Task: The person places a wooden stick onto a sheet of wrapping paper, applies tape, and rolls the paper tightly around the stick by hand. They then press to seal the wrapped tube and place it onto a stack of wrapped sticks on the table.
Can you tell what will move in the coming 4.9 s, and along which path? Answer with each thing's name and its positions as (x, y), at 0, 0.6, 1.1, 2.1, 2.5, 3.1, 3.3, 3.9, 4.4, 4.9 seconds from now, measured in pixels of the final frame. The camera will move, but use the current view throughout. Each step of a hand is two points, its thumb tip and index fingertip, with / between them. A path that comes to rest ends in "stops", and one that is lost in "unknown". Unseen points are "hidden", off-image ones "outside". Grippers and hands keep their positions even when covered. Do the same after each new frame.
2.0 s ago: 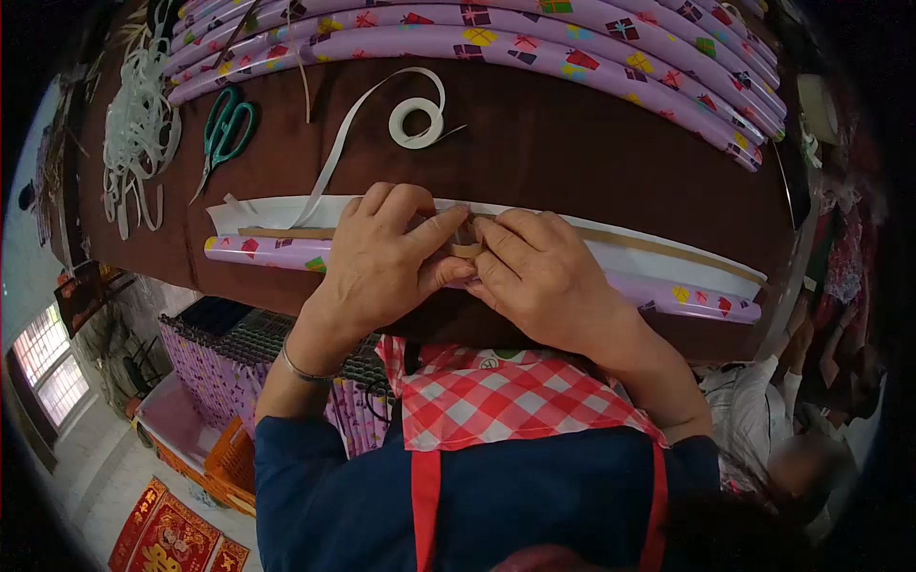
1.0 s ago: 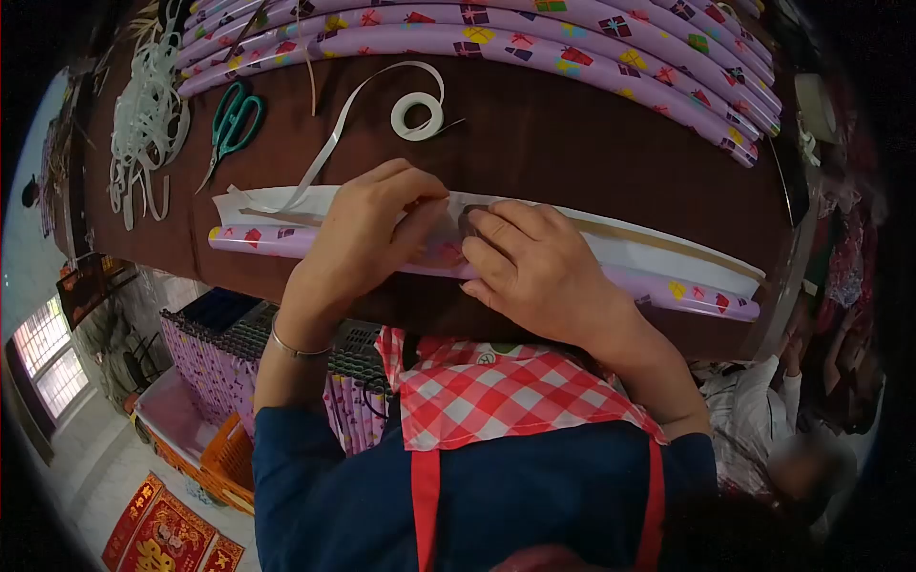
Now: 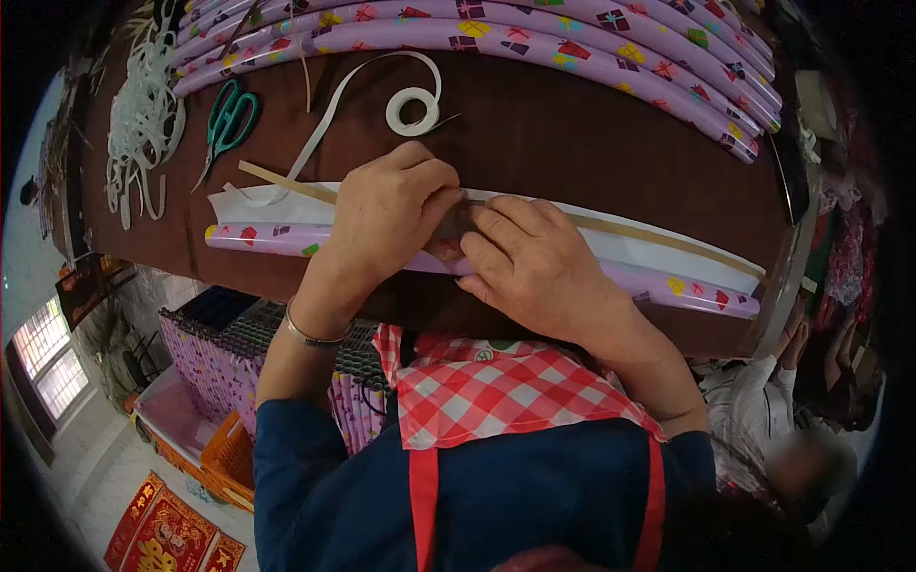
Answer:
purple gift-print wrapping paper roll: (458, 263) (460, 264) (459, 265) (460, 265) (461, 266) (462, 266) (461, 267) (442, 256) (437, 250) (435, 246)
white tape backing strip: hidden hidden hidden hidden hidden hidden hidden (393, 181) (276, 156) (237, 204)
left hand: (454, 191)/(450, 186) (449, 193)/(445, 182) (450, 191)/(446, 179) (450, 191)/(448, 179) (452, 190)/(449, 179) (449, 195)/(452, 184) (453, 193)/(448, 186) (372, 170)/(363, 173) (223, 133)/(222, 136) (214, 165)/(215, 156)

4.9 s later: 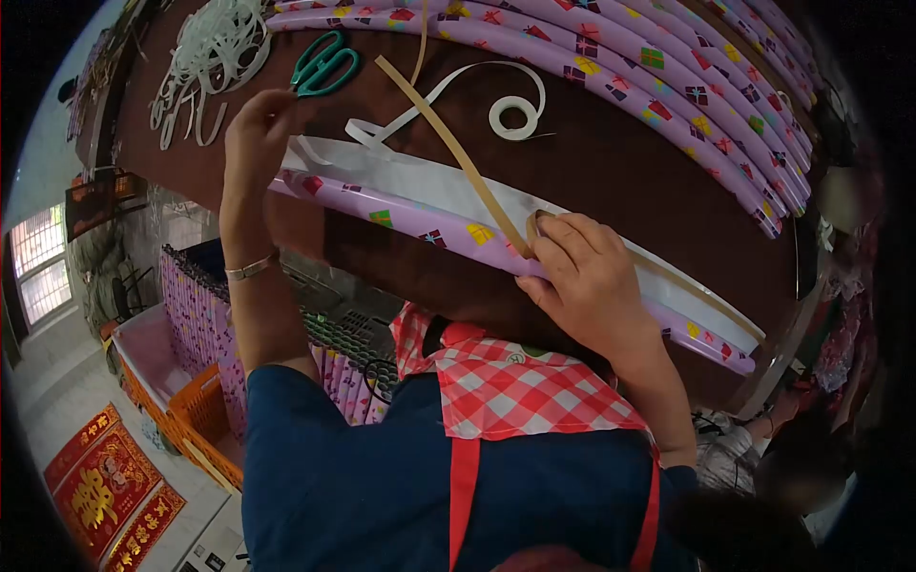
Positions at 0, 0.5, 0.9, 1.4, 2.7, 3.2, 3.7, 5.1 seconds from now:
long flat brown stick: (527, 250) (528, 250) (524, 252) (523, 251) (526, 249) (525, 248) (507, 216) (508, 215)
white tape backing strip: (447, 80) (440, 67) (414, 66) (412, 89) hidden hidden hidden hidden
white tape backing strip: (303, 152) (340, 134) (373, 121) (373, 121) (373, 121) (371, 105) (275, 131) hidden
left hand: (291, 106)/(294, 98) (337, 64)/(326, 66) outside (417, 63)/(384, 56) outside (411, 158)/(421, 137) (256, 133)/(252, 129) (354, 77)/(359, 35)

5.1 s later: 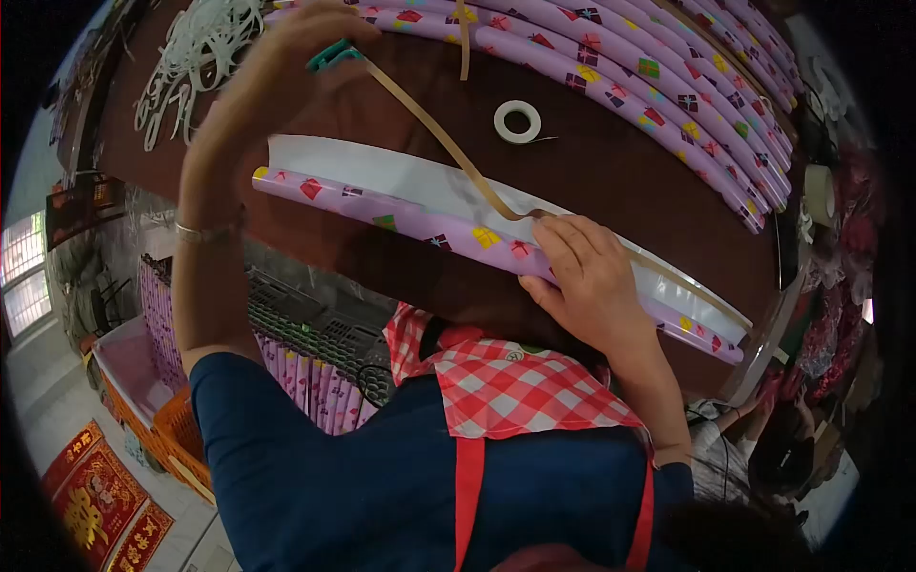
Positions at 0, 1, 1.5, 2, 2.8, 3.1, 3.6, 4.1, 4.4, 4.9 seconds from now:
purple gift-print wrapping paper roll: (501, 243) (505, 243) (507, 242) (509, 244) (517, 247) (516, 252) (522, 251) (524, 247) stops
long flat brown stick: (512, 216) (519, 205) (530, 205) (560, 216) (581, 221) (580, 224) (597, 225) (578, 213) (564, 210) (547, 206)
left hand: (364, 74)/(371, 32) (341, 147)/(325, 149) (364, 139)/(353, 154) (718, 159)/(696, 177) (665, 128)/(647, 141) (727, 161)/(704, 165) (725, 152)/(695, 153) (411, 65)/(398, 72) (402, 56)/(387, 63) (355, 88)/(343, 90)
right hand: (532, 280)/(540, 233) (530, 283)/(543, 244) (530, 283)/(546, 242) (528, 286)/(543, 247) (527, 292)/(549, 253) (528, 293)/(546, 255) (527, 294)/(547, 253) (550, 295)/(564, 257) (547, 291)/(559, 251) (547, 289)/(556, 245)

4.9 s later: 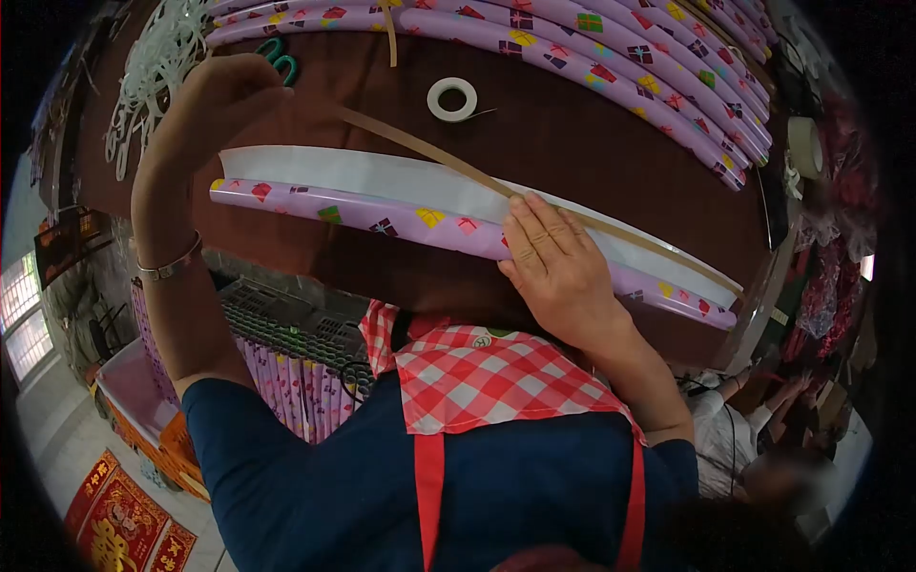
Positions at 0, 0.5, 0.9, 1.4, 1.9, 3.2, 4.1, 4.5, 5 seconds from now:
purple gift-print wrapping paper roll: (472, 225) (468, 223) (467, 221) (468, 222) (465, 221) (456, 218) stops
long flat brown stick: (490, 182) (479, 186) (475, 185) (474, 185) (468, 185) (455, 181) stops
left hand: (283, 95)/(273, 99) (281, 147)/(274, 149) (284, 152)/(273, 156) (288, 153)/(279, 161) (254, 160)/(247, 161) (229, 151)/(224, 153) (232, 150)/(222, 150) (226, 149)/(217, 149) (298, 184)/(271, 155)

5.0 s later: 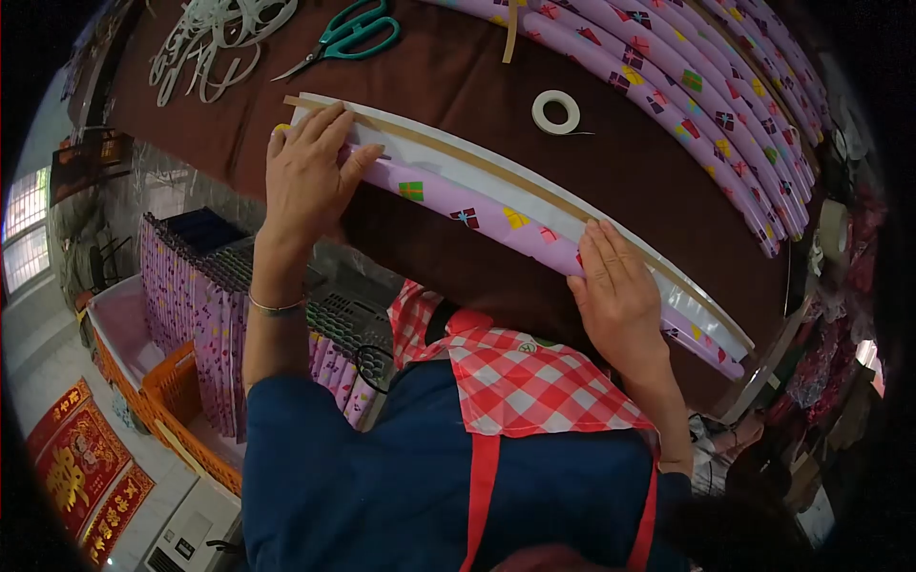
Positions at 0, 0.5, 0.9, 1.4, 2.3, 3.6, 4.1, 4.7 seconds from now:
purple gift-print wrapping paper roll: (530, 225) (535, 228) (535, 229) (551, 239) (611, 272) (605, 255) (601, 244) (600, 237)
long flat brown stick: (540, 190) (546, 194) (548, 196) (568, 208) (627, 242) (609, 227) (599, 211) (606, 205)
left hand: (375, 151)/(350, 114) (338, 124)/(319, 101) (329, 119)/(316, 99) (404, 176)/(396, 143) (487, 235)/(510, 196) (580, 262)/(592, 245) (497, 222)/(518, 202) (536, 209)/(544, 198)
right hand: (573, 278)/(583, 237) (573, 278)/(584, 241) (572, 279)/(585, 239) (573, 285)/(585, 254) (652, 325)/(681, 309) (620, 263)/(628, 255) (734, 326)/(740, 327) (640, 289)/(662, 282)

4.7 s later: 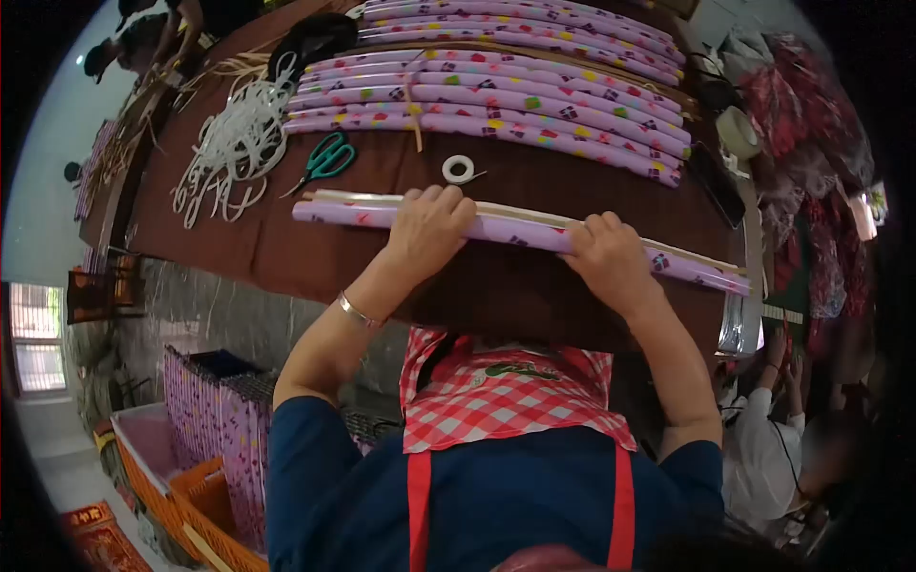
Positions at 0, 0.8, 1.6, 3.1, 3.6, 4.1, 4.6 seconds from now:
purple gift-print wrapping paper roll: (512, 229) (526, 235) (529, 259) (494, 255) (489, 281) (495, 278) (506, 261)
long flat brown stick: (515, 213) (524, 218) (530, 240) (497, 228) (493, 257) (498, 261) (506, 258)
left hand: (465, 231)/(462, 216) (349, 233)/(340, 212) (413, 262)/(417, 247) (456, 274)/(449, 246) (452, 304)/(446, 272) (456, 292)/(445, 256) (464, 256)/(447, 218)
right hand: (568, 257)/(574, 236) (586, 262)/(589, 241) (765, 293)/(769, 290) (593, 281)/(604, 254) (593, 312)/(604, 283) (594, 302)/(606, 275) (596, 268)/(608, 245)

